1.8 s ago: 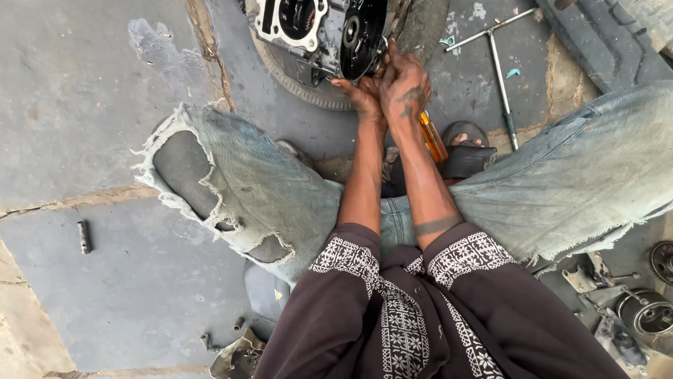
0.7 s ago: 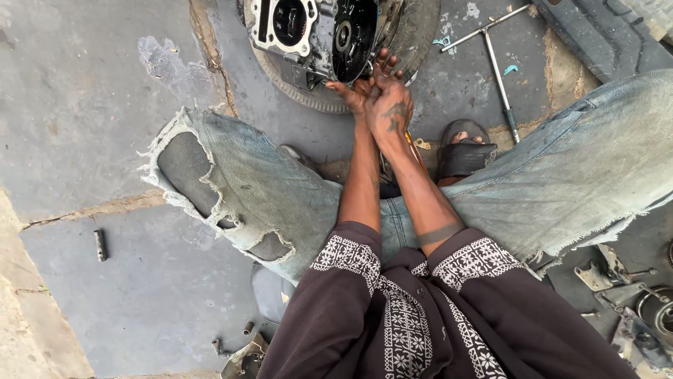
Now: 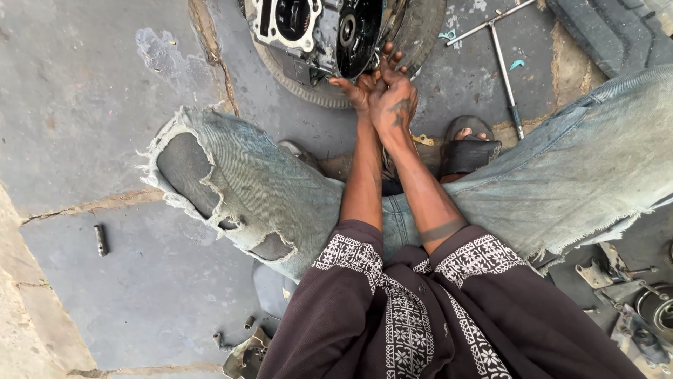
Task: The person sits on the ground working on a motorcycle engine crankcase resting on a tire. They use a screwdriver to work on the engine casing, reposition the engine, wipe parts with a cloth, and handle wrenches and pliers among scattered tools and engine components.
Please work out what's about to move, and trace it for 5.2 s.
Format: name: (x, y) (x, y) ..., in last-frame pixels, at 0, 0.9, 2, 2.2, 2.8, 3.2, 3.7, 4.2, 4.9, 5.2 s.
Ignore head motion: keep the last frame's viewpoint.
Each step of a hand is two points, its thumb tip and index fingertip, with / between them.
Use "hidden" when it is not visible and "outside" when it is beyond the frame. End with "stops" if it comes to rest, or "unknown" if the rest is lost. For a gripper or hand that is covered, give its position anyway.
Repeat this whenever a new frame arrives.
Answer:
orange-handled screwdriver: (422, 130) (437, 111) (425, 122) (427, 119) (429, 116) (429, 118) (434, 107) (430, 112) (424, 118) (424, 117)
left hand: (331, 83)/(377, 43) (331, 88)/(364, 54) (337, 89)/(365, 59) (337, 91)/(358, 56) (337, 89)/(361, 55) (341, 89)/(371, 61) (338, 96)/(353, 60) (334, 95)/(358, 60) (332, 91)/(365, 56) (331, 91)/(356, 57)
right hand: (382, 78)/(382, 57) (391, 71)/(387, 47) (398, 58)/(402, 31) (400, 59)/(403, 31) (402, 57)/(404, 26) (405, 58)/(406, 28) (405, 40)/(408, 13) (402, 44)/(402, 19) (400, 53)/(399, 28) (399, 53)/(398, 29)

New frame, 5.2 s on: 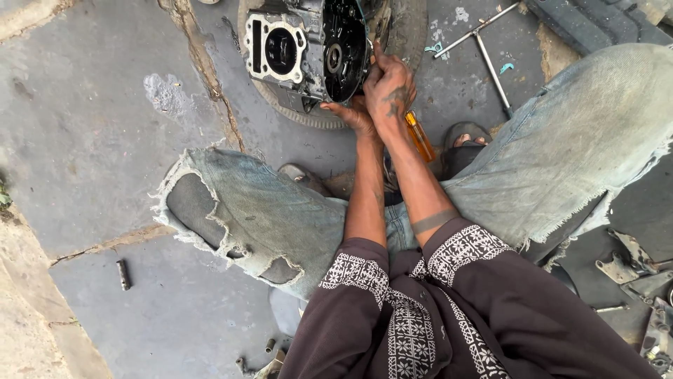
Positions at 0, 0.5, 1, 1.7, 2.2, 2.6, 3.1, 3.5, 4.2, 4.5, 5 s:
orange-handled screwdriver: (412, 122) (419, 110) (422, 103) (418, 117) (418, 105) (418, 112) (419, 103) (418, 108) (417, 109) (414, 109) (410, 116)
right hand: (381, 64)/(377, 43) (381, 58)/(376, 34) (381, 51)/(378, 25) (379, 70)/(373, 48) (379, 56)/(374, 30) (380, 57)/(375, 35) (380, 47)/(377, 25) (380, 60)/(374, 33) (380, 53)/(374, 30) (379, 50)/(375, 26) (374, 55)/(371, 39)

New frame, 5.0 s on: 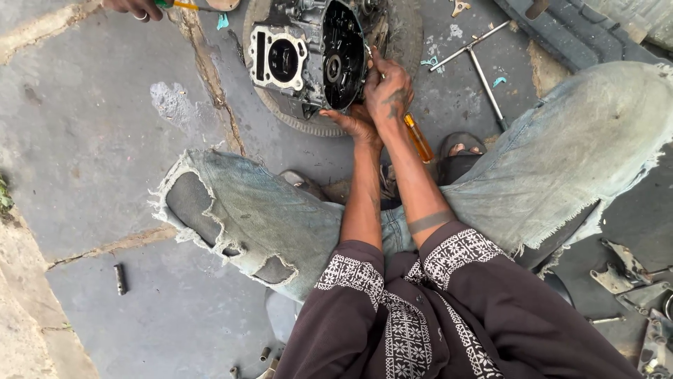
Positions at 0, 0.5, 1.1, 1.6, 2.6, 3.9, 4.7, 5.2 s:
orange-handled screwdriver: (410, 123) (393, 137) (372, 107) (403, 79) (383, 89) (425, 67) (416, 75) hidden
dark blue and grey rag: (388, 183) (388, 183) (388, 183) (382, 170) (318, 89) (390, 143) (384, 148) (377, 161)
left hand: (321, 115)/(347, 79) (320, 108)/(357, 78) (357, 70)/(375, 78) (394, 152)/(390, 144) (339, 69)/(340, 69) (413, 116)/(401, 123) (437, 123)/(427, 122) (408, 141)/(398, 141)
right hand: (377, 66)/(374, 50) (395, 79)/(398, 71) (364, 65)/(358, 60) (389, 55)/(388, 50) (361, 89)/(353, 91) (412, 5)/outside (414, 17)/(414, 4) unknown

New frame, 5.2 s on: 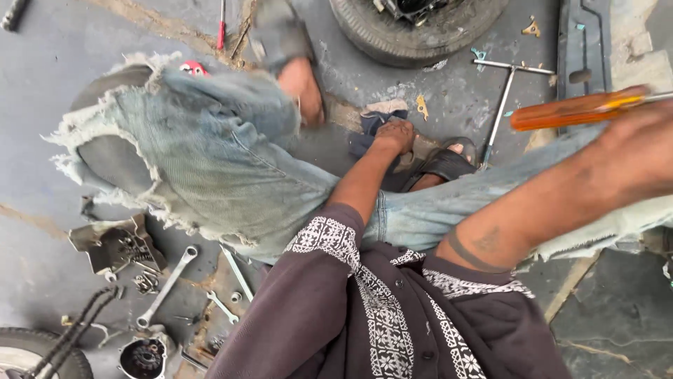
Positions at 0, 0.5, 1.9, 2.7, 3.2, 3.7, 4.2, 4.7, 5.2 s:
orange-handled screwdriver: hidden hidden (463, 12) (447, 99) (451, 103) (449, 104) outside outside outside
dark blue and grey rag: (381, 128) (406, 145) stops
left hand: (416, 132)/(406, 124) (450, 111)/(444, 89) outside outside outside outside outside outside outside

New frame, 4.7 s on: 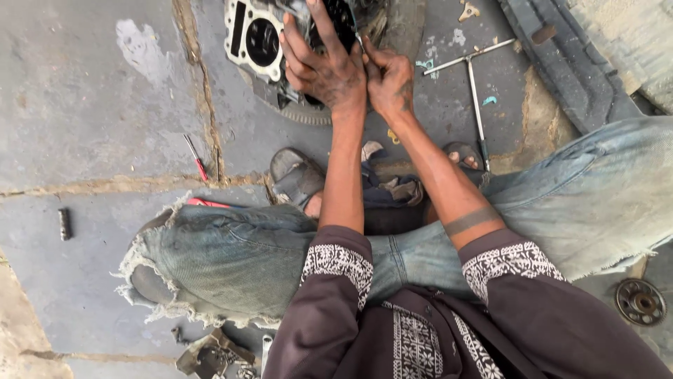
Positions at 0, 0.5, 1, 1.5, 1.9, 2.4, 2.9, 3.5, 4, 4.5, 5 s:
orange-handled screwdriver: (361, 42) (358, 36) (388, 74) (415, 108) (417, 99) (413, 104) (416, 104) (417, 93) (419, 90) (416, 93) (421, 90)
left hand: (345, 20)/(310, 7) (347, 31)/(307, 13) (345, 25)/(309, 12) (344, 24)/(305, 8) (346, 19)/(305, 5) (331, 18)/(302, 1) (336, 21)/(303, 1) (346, 14)/outside (348, 21)/(300, 5) stops
right hand: (367, 56)/(364, 34) (364, 50)/(359, 31) (367, 49)/(361, 24) (369, 53)/(361, 29) (366, 43)/(360, 16) (365, 52)/(358, 30) (364, 48)/(356, 24) (367, 40)/(359, 20) (366, 31)/(354, 10) (368, 35)/(360, 16) (366, 31)/(357, 7)

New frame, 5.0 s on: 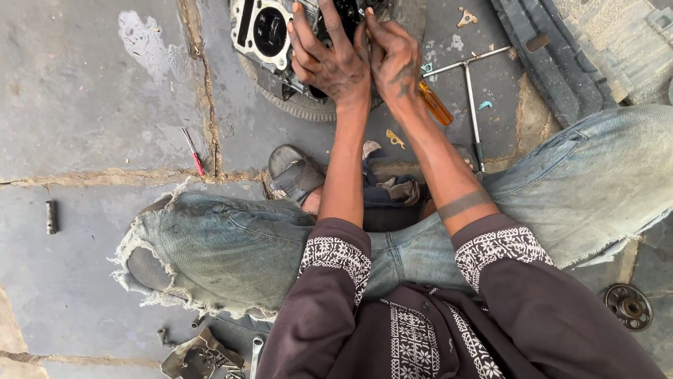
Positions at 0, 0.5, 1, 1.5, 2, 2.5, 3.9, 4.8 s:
orange-handled screwdriver: (425, 89) (421, 88) (423, 83) (423, 85) (422, 86) (423, 89) (430, 82) (474, 82)
dark blue and grey rag: (387, 186) (387, 186) (387, 186) (387, 186) (387, 186) (387, 186) (387, 186) (356, 175)
left hand: (362, 16)/outside (363, 13)/outside (361, 15)/outside (361, 16)/outside (359, 19)/outside (361, 15)/outside (360, 6)/outside (383, 159)/(383, 157)
right hand: (374, 30)/(367, 6) (372, 29)/(369, 5) (373, 28)/(365, 2) (371, 25)/(366, 2) (372, 29)/(365, 6) (372, 31)/(367, 8) (375, 32)/(367, 14) (389, 81)/(389, 85)

